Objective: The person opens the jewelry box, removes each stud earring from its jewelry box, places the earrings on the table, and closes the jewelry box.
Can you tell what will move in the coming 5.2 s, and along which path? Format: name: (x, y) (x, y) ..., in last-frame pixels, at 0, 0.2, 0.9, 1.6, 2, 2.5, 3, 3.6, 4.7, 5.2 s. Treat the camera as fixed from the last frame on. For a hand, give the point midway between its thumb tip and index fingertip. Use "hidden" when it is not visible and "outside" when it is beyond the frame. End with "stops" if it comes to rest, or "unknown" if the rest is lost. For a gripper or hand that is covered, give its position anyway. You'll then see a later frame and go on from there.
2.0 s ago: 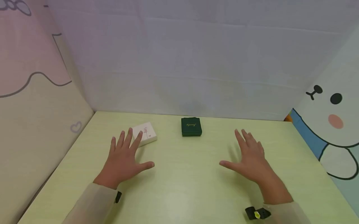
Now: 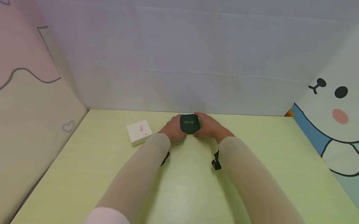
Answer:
dark green jewelry box lid with gold lettering: (190, 123) (189, 122) (187, 126) (185, 138) (183, 141) (184, 142) stops
dark green jewelry box base with black insert: (190, 132) (190, 132) (187, 138) (185, 151) (183, 155) (184, 156) (184, 157) (185, 160) stops
left hand: (182, 124) (182, 124) (179, 127) (176, 139) (174, 142) (175, 144) (175, 145) (178, 148) stops
right hand: (193, 123) (193, 124) (192, 127) (190, 138) (188, 141) (187, 144) (188, 145) (188, 147) (185, 146) (185, 146)

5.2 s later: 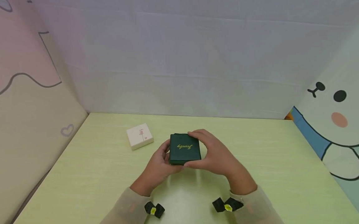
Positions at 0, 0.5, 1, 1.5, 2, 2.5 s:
dark green jewelry box lid with gold lettering: (185, 147) (185, 146) (201, 133) (199, 132) (208, 122) (210, 124)
dark green jewelry box base with black insert: (183, 164) (183, 163) (186, 153) stops
right hand: (185, 149) (186, 148) (202, 135) (200, 133) (209, 122) (210, 124)

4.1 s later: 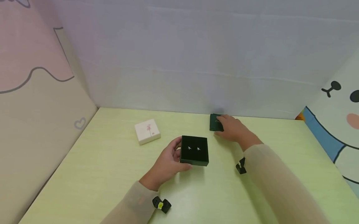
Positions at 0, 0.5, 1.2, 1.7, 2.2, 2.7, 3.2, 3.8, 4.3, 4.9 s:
silver star stud earring: (199, 149) (198, 148) (197, 147) (197, 147) (197, 146) (196, 147) (197, 148) (195, 147) (204, 138) (223, 129)
right hand: (216, 125) (206, 129) (200, 139) (197, 148) (198, 149) (198, 149) (198, 150) (195, 150) (204, 141) (223, 130)

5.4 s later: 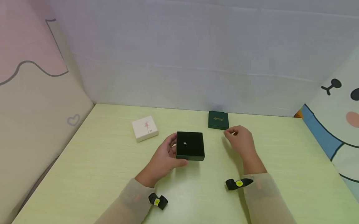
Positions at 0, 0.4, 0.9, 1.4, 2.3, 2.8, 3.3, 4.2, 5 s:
right hand: (225, 132) (225, 135) (224, 136) (225, 135) (215, 129) (200, 135) (189, 144) (187, 148) (187, 149)

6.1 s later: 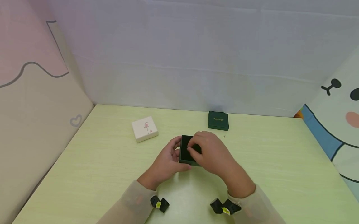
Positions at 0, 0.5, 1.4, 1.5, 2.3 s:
silver star stud earring: (188, 148) (188, 149) (192, 145) (192, 145) (208, 131)
right hand: (189, 150) (190, 151) (193, 148) (192, 147) (208, 134)

